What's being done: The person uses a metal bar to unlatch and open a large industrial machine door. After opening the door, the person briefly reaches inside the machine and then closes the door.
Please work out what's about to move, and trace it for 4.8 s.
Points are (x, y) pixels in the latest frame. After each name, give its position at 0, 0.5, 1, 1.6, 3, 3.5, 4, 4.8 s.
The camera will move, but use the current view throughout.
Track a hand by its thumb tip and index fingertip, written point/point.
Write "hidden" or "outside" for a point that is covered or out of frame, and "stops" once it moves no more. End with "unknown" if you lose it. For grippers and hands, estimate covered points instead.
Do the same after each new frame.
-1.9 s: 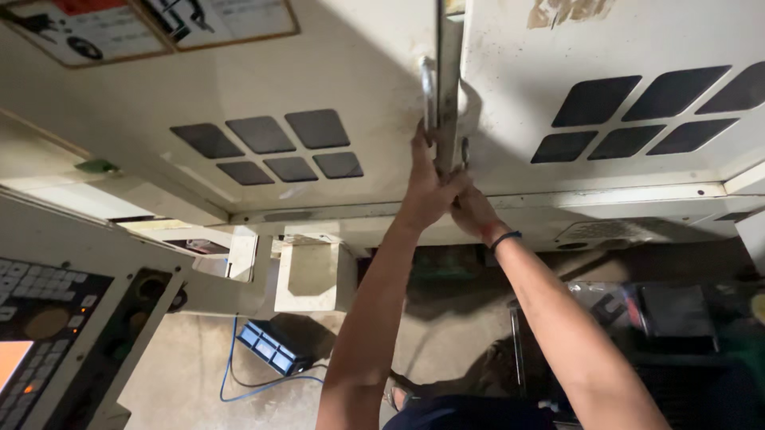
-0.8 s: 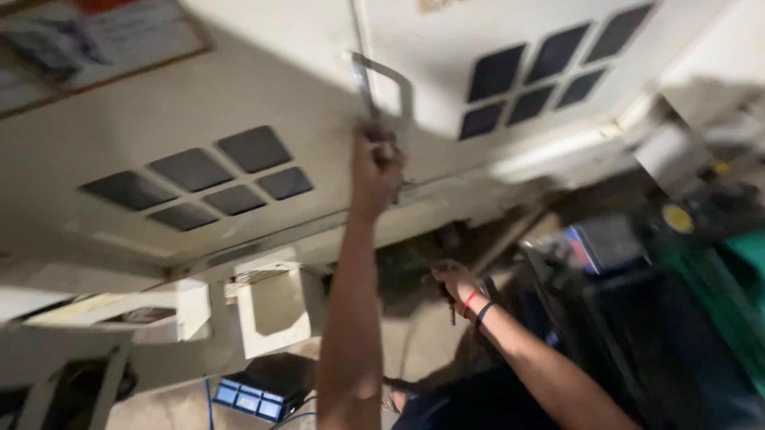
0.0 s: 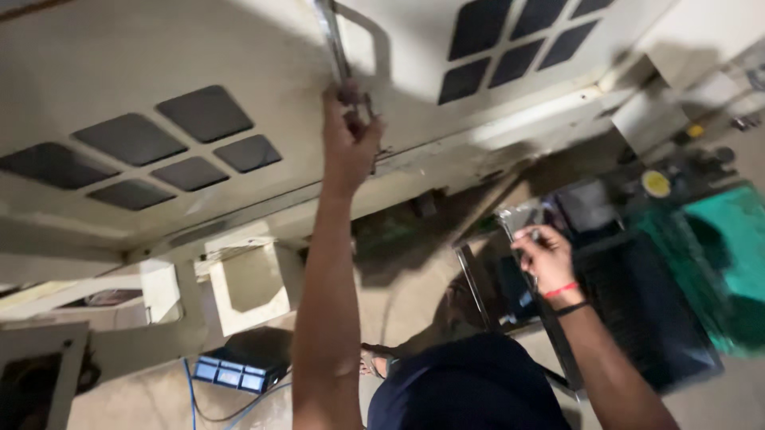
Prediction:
small metal bar: (531, 248) (411, 194) hidden hidden hidden hidden hidden hidden
cream sliding machine door with tape residue: (478, 18) (478, 18) outside outside outside outside outside outside
left hand: (381, 119)/(353, 85) (373, 118)/(342, 79) (368, 110)/(342, 76) (385, 127)/(368, 101) (387, 125)/(369, 89) (389, 127)/(356, 86) (395, 137)/(352, 76) (390, 138)/(363, 89)
right hand: (520, 239)/(520, 236) (397, 188)/(393, 169) (365, 128)/(352, 96) (374, 138)/(364, 115) (392, 128)/(388, 97) (386, 129)/(388, 97) (378, 130)/(379, 99) (383, 170)/(392, 121)

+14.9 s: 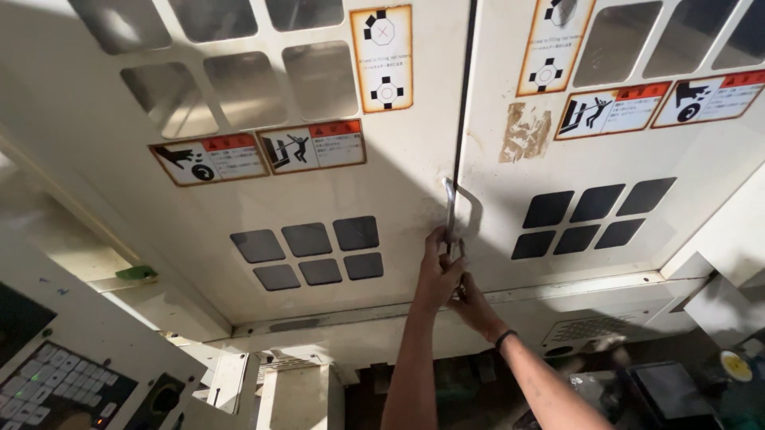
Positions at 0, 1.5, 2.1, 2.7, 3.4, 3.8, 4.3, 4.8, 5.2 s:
small metal bar: (459, 293) (456, 290) (453, 290) (452, 283) (450, 278) (447, 274) (450, 266) (450, 264) (442, 270)
left hand: (464, 262)/(446, 230) (461, 258)/(444, 227) (459, 257)/(441, 226) (459, 251)/(441, 221) (455, 241)/(437, 211) (450, 233)/(434, 204) (450, 221)/(435, 201) (459, 211)/(445, 206) (454, 213)/(443, 209)
right hand: (444, 299)/(450, 277) (441, 297)/(445, 268) (439, 296)/(443, 268) (437, 292)/(443, 264) (439, 280)/(444, 260) (439, 277)/(441, 257) (441, 272)/(440, 250) (436, 268)/(432, 257) (428, 274)/(427, 268)

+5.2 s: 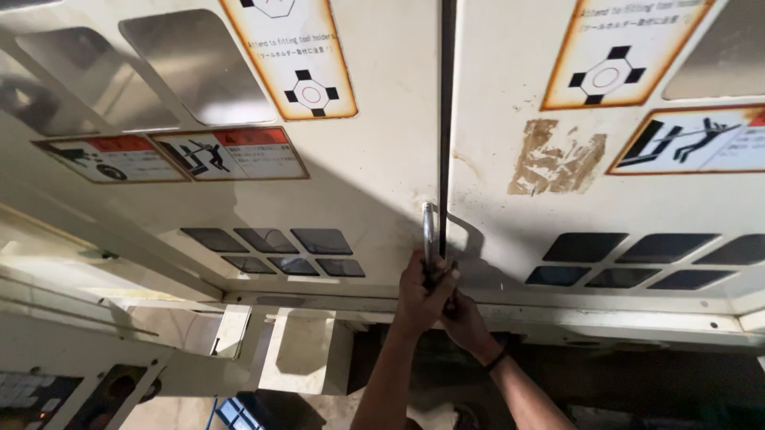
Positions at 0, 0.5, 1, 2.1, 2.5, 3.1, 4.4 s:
small metal bar: (451, 306) hidden hidden (473, 321) (468, 313) (464, 322) hidden
left hand: (452, 275)/(439, 268) (458, 281)/(446, 269) (458, 302)/(450, 274) (472, 292)/(458, 277) (471, 290)/(459, 274) (472, 299)/(461, 280) (472, 346)/(464, 326)
right hand: (433, 309)/(434, 300) (441, 309)/(446, 292) (439, 316)/(454, 285) (457, 327)/(458, 297) (456, 319)/(460, 294) (453, 323)/(458, 298) (474, 315)/(469, 300)

